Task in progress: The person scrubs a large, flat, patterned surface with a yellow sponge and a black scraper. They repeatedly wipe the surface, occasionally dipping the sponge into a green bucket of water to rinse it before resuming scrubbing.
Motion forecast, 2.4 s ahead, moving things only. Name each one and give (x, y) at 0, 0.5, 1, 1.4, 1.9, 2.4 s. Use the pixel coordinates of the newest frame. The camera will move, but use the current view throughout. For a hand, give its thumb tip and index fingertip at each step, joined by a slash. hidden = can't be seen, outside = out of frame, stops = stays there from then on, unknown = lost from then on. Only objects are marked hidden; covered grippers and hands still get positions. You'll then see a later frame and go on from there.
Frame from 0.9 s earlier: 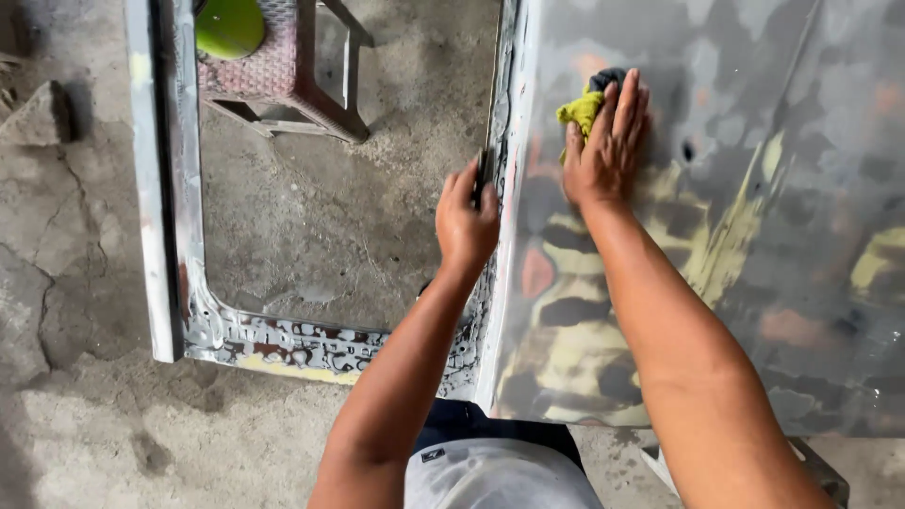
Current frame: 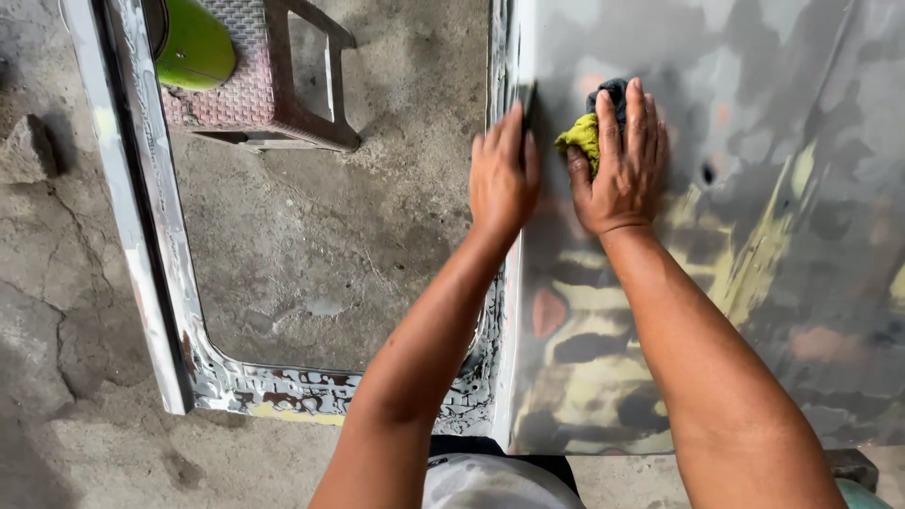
black scraper: (527, 113) (525, 146) (529, 133) (538, 80) (542, 81) (531, 78)
left hand: (528, 132)/(514, 98) (533, 169)/(516, 134) (535, 149)/(518, 118) (546, 97)/(526, 65) (544, 104)/(525, 69) (539, 97)/(521, 68)
right hand: (572, 152)/(608, 90) (581, 145)/(607, 87) (559, 159)/(585, 103) stops

